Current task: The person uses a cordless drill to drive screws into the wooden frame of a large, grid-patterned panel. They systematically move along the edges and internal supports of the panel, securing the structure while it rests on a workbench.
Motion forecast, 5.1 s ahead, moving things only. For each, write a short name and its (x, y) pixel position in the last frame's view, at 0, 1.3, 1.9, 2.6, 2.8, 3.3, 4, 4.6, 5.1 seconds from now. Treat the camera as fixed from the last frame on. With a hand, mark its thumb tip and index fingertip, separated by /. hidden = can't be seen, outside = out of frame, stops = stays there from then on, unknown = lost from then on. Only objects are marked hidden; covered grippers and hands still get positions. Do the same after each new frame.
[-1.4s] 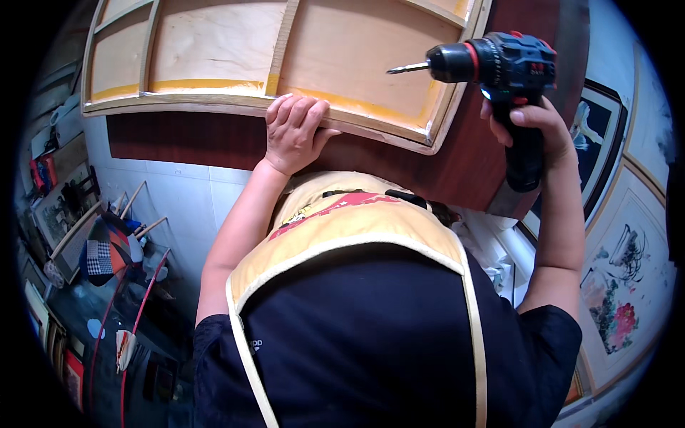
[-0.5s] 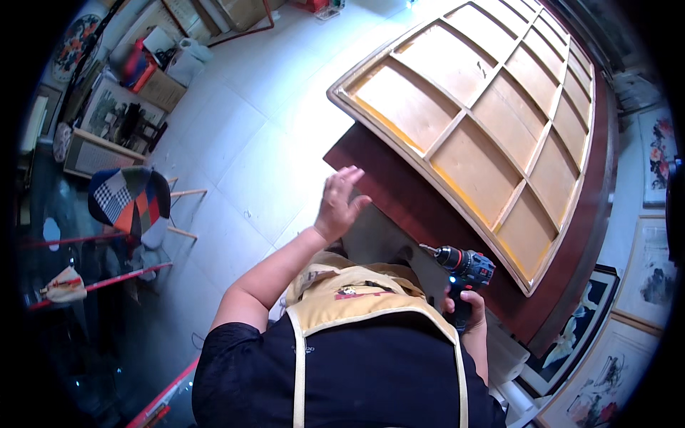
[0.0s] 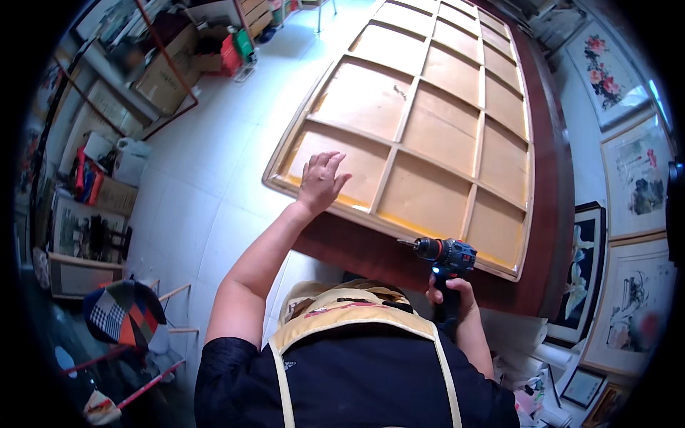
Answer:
blue and black cordless drill: (449, 258) (467, 255) (488, 253) (481, 245) (477, 247) (431, 169) (380, 149) stops
silver screw: hidden hidden (431, 222) (420, 225) (411, 225) (372, 202) (357, 202) (355, 198) (353, 197)
left hand: (348, 174)/(342, 155) (393, 144)/(395, 148) (419, 212)/(419, 209) (410, 219)/(412, 222) (404, 220)/(405, 224) (368, 203)/(369, 204) (354, 204)/(352, 201) (336, 225)/(342, 212) (337, 219)/(343, 213)
right hand: (450, 283)/(433, 280) (456, 274)/(442, 264) (479, 275)/(465, 262) (468, 271)/(460, 259) (465, 268)/(460, 256) (437, 190)/(426, 191) (389, 158)/(393, 167) stops

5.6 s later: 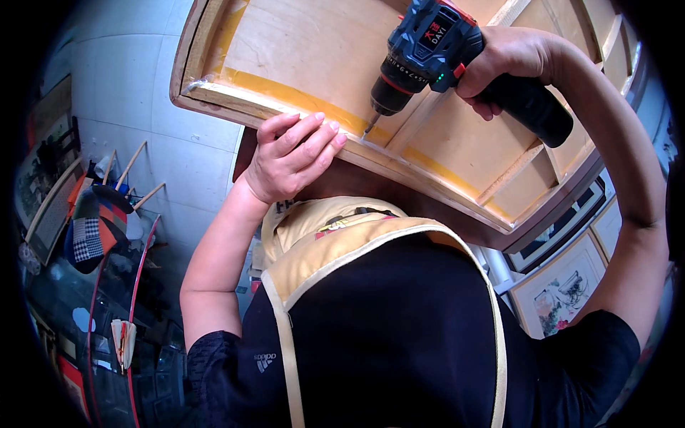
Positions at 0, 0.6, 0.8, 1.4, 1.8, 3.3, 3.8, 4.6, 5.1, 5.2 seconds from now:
blue and black cordless drill: (439, 47) (430, 51) (442, 63) (479, 242) (408, 253) hidden hidden hidden hidden hidden
left hand: (327, 146)/(338, 140) (326, 148)/(339, 140) (324, 145)/(338, 139) (310, 162)/(326, 127) (276, 11)/outside unknown
right hand: (468, 98)/(469, 100) (454, 100)/(459, 102) (462, 114)/(454, 109) (461, 267)/(445, 242) (384, 273)/(375, 246) unknown

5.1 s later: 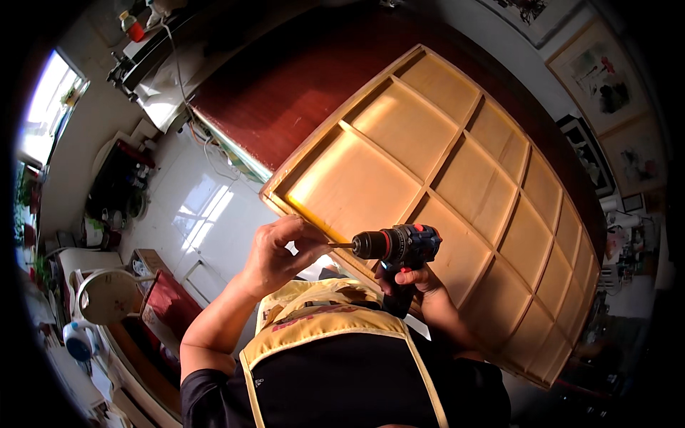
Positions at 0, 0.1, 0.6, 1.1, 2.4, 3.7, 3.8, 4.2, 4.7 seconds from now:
blue and black cordless drill: (407, 247) (407, 235) (411, 221) (409, 215) (405, 208) (395, 214) (395, 213) (393, 214) (389, 213)
silver screw: (326, 246) (327, 220) (344, 178) (355, 171) (341, 221) (343, 231) stops
left hand: (326, 249)/(322, 241) (328, 231)/(325, 224) (319, 220)/(312, 173) (301, 237)/(308, 220) (315, 254)/(319, 230) (313, 257)/(320, 239) stops
right hand: (400, 282)/(380, 266) (399, 269)/(379, 257) (399, 245)/(377, 242) (403, 237)/(383, 233) (410, 222)/(401, 229) (401, 231)/(404, 237) (401, 229)/(403, 237) (398, 229)/(400, 237) (395, 230)/(397, 236)

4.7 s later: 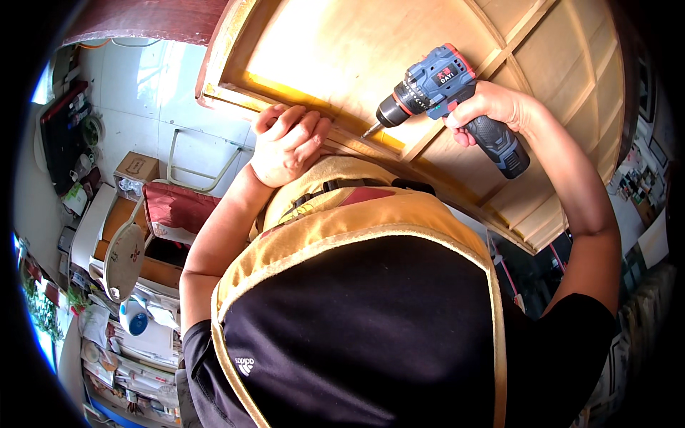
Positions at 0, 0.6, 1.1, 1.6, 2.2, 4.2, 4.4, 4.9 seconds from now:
blue and black cordless drill: (441, 83) (489, 109) (520, 131) (450, 102) (113, 96) outside (171, 17) (277, 11)
left hand: (317, 147)/(329, 121) (319, 146)/(326, 121) (284, 177)/(282, 173) (251, 185)/(258, 180) unknown
right hand: (452, 121)/(450, 124) (488, 153)/(468, 131) (495, 160)/(487, 136) (420, 155)/(404, 120) (119, 165)/(126, 123) (134, 71)/(160, 41) (129, 87)/(155, 43) (205, 54)/(227, 25)

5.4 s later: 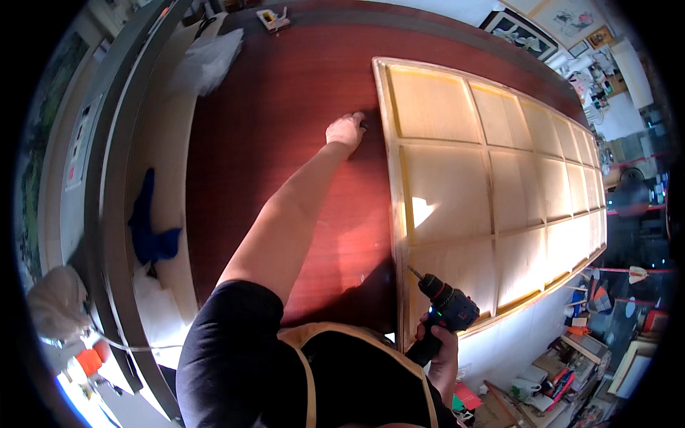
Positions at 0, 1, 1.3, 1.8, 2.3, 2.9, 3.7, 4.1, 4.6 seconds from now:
blue and black cordless drill: (452, 309) (428, 299) (429, 311) (437, 340) (457, 373) (503, 387) (558, 330) (577, 296) (579, 272)
handful of silver screws: hidden hidden hidden hidden (351, 299) (470, 307) (499, 261) (509, 244) (522, 249)
left hand: (365, 128)/(360, 116) (113, 258)/(116, 256) (102, 257)/(105, 252) (136, 237)/(132, 227) (352, 286)/(357, 285) (478, 299)/(477, 295) (516, 253)/(510, 250) (514, 247)/(514, 244) (561, 290)/(560, 287)
right hand: (433, 330)/(429, 315) (421, 325)/(413, 311) (421, 334)/(412, 321) (431, 360)/(423, 344) (438, 393)/(433, 375) (491, 398)/(487, 388) (551, 342)/(545, 334) (572, 309)/(565, 301) (576, 288)/(568, 284)

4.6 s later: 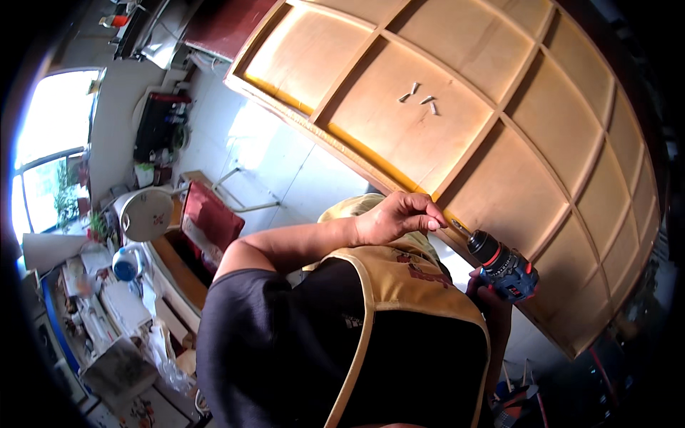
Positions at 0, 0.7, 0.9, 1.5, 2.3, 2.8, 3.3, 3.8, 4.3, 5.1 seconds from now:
blue and black cordless drill: (508, 275) (505, 267) (502, 272) (541, 274) (549, 292) (546, 288) (549, 289) (546, 282) (545, 281) (557, 286)
silver screw: (444, 223) (433, 214) (432, 215) (479, 222) (534, 264) (535, 264) (540, 271) (549, 267) (551, 262) (514, 259)
left hand: (436, 226)/(443, 226) (426, 213)/(429, 210) (423, 214)/(428, 209) (496, 244)/(488, 205) (461, 253)/(473, 251) (458, 254)/(468, 251) (469, 270)/(481, 259) (457, 259)/(471, 259) (454, 255)/(462, 253) (469, 286)/(484, 271)
right hand: (478, 292)/(476, 274) (476, 286)/(478, 272) (469, 285)/(476, 268) (522, 292)/(512, 281) (536, 312)/(531, 302) (534, 309)/(530, 298) (539, 310)/(533, 302) (540, 307)/(533, 297) (538, 305)/(533, 295) (547, 307)/(534, 299)

